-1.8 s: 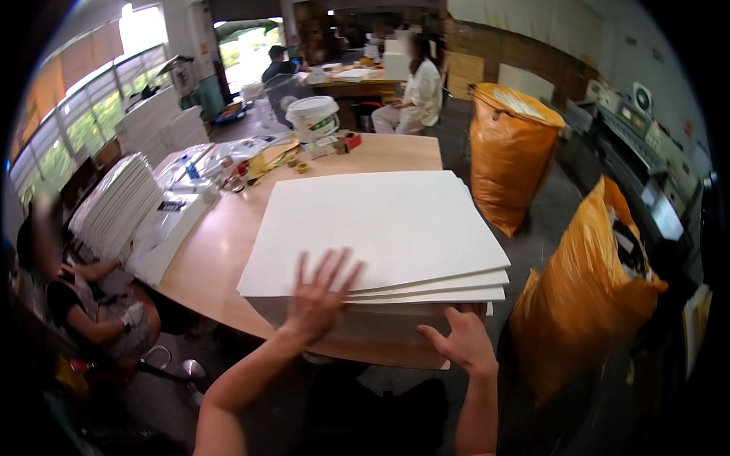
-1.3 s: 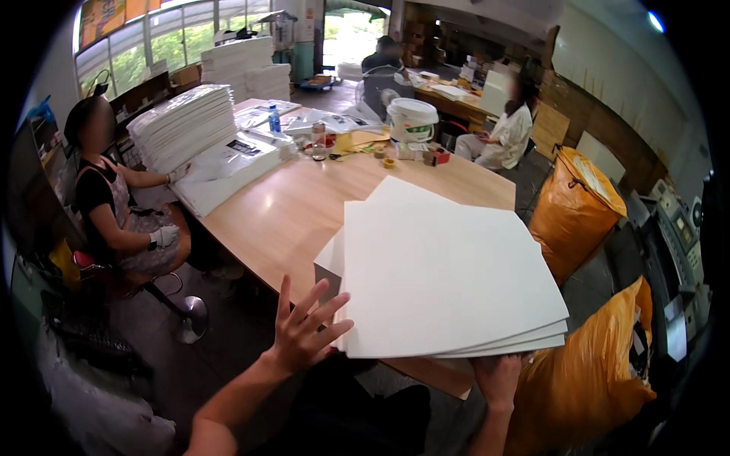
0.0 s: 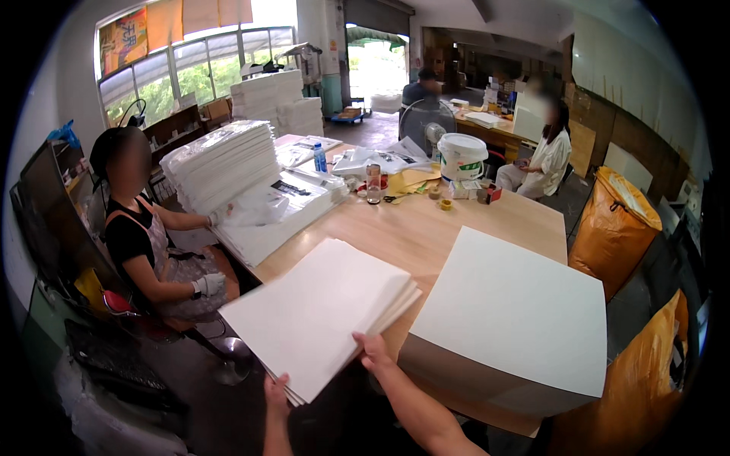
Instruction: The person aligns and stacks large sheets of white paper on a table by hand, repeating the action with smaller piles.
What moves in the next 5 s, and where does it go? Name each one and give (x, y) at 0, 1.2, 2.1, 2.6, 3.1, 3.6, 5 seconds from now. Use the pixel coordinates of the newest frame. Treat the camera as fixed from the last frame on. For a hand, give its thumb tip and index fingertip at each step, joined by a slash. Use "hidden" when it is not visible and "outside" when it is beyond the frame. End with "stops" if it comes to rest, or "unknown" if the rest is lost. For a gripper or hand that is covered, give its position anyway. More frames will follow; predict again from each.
bundle of large white paper sheets: (319, 313) (424, 299) stops
left hand: (286, 377)/(280, 360) (552, 362)/(562, 357) (560, 374)/(575, 350) (551, 384)/(576, 359) (554, 379)/(578, 358) (552, 383)/(578, 363) (552, 377)/(578, 359)
right hand: (352, 333)/(354, 328) (594, 384)/(593, 400) (637, 351)/(614, 373) (621, 348)/(614, 367) (637, 347)/(616, 373) (623, 346)/(616, 367) (602, 391)/(598, 400)

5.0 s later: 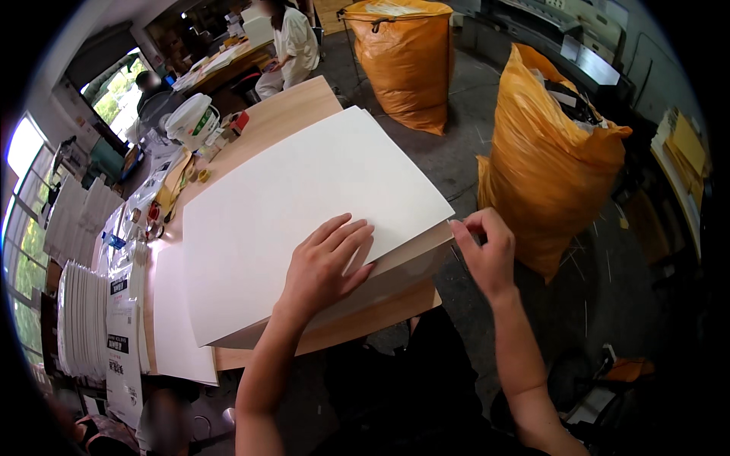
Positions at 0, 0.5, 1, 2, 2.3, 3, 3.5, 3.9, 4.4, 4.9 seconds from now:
left hand: (363, 262)/(371, 225) (352, 251)/(363, 236) (366, 273)/(365, 232) (357, 251)/(365, 226) (362, 263)/(369, 236) (365, 270)/(371, 233) (369, 274)/(382, 240) (367, 257)/(368, 213) (358, 243)/(377, 229) (376, 273)/(373, 228)
right hand: (459, 222)/(468, 233) (419, 181)/(433, 212) (424, 171)/(437, 203) (428, 173)/(432, 212) (421, 176)/(431, 206) (429, 181)/(440, 213) (393, 278)/(384, 256) (420, 250)/(419, 243) (421, 190)/(433, 218) (428, 185)/(435, 214)

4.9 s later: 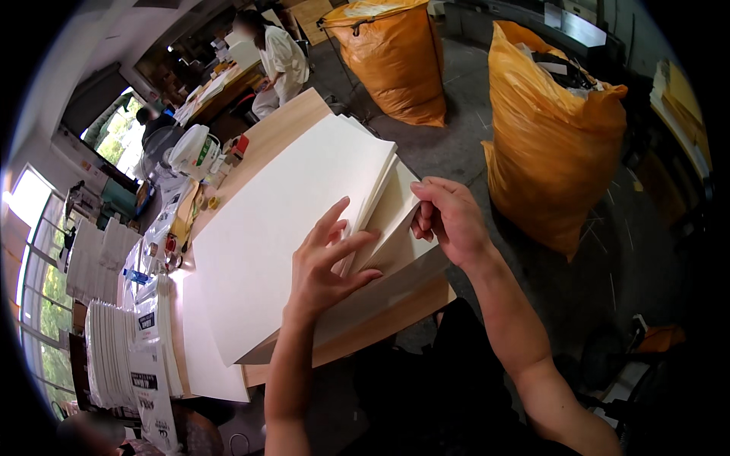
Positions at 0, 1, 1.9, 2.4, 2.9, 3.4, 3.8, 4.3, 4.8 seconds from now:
bundle of large white paper sheets: (299, 226) (308, 222) (301, 222) (300, 221) (272, 232) (257, 269) (262, 274) (285, 258) (231, 334)
left hand: (381, 277)/(371, 233) (369, 270)/(376, 239) (361, 259)/(377, 233) (373, 275)/(379, 239) (364, 279)/(375, 251) (272, 310)/(256, 290) (280, 364)/(273, 364) (285, 343)/(293, 314) (276, 365)/(275, 345)
right hand: (417, 182)/(429, 211) (430, 187)/(440, 217) (410, 200)/(426, 225) (419, 190)/(424, 217) (376, 291)/(369, 265) (398, 272)/(416, 238) (424, 239)/(427, 204) (443, 225)/(453, 195) (324, 253)/(328, 249)

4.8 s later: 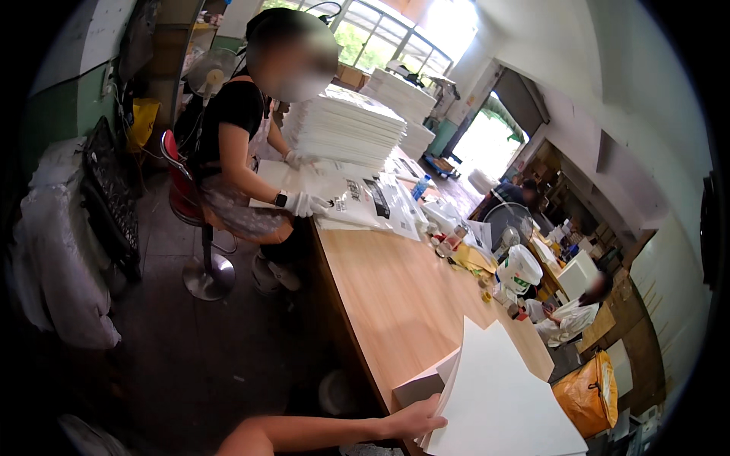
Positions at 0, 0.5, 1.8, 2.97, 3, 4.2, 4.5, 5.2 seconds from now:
bundle of large white paper sheets: (500, 401) (411, 304) (409, 297) (504, 369) stops
bundle of large white paper sheets: hidden (501, 399) (501, 399) (501, 423) (501, 422) (523, 426) (530, 427) (531, 428)
left hand: (446, 419)/(441, 406) (317, 359)/(317, 336) (313, 304)/(310, 298) (432, 345)/(436, 338) (431, 345)/(435, 338) (507, 453)/(513, 455) outside/(513, 455) outside/(516, 452)
right hand: (547, 454)/(537, 451) (431, 355)/(442, 336) outside outside outside outside outside outside

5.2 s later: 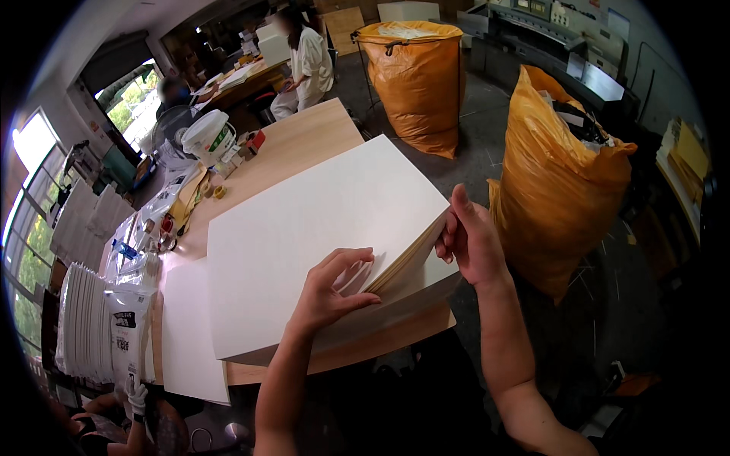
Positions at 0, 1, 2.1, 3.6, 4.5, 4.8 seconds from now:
left hand: (378, 296)/(370, 256) (382, 297)/(383, 266) (387, 301)/(401, 263) (383, 290)/(387, 262) (374, 289)/(385, 263) (386, 291)/(394, 261)
right hand: (462, 185)/(455, 231) (433, 197)/(440, 225) (410, 307)/(405, 282) (452, 202)/(457, 236) (437, 206)/(443, 235) (444, 205)/(450, 235)

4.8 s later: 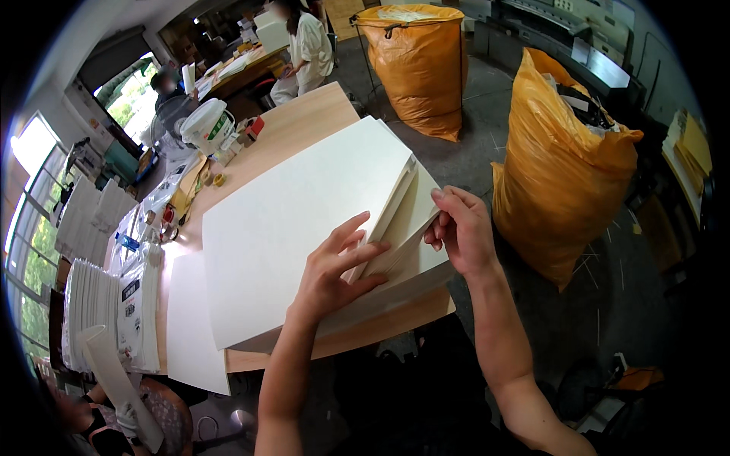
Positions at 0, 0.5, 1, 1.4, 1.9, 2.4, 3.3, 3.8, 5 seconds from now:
bundle of large white paper sheets: (313, 226) (315, 224) (330, 219) (332, 220) (320, 223) stops
left hand: (382, 277)/(388, 245) (382, 275)/(388, 249) (379, 287)/(403, 262) (378, 272)/(386, 241) (371, 260)/(391, 232) (391, 284)/(398, 247) (386, 279)/(397, 246) (373, 268)/(389, 248) (387, 281)/(406, 253)
right hand: (440, 187)/(447, 218) (436, 187)/(441, 217) (405, 289)/(396, 273) (407, 288)/(405, 267) (429, 226)/(451, 238) (443, 201)/(452, 230) (444, 200)/(451, 227) (442, 204)/(448, 229) (400, 288)/(398, 264)

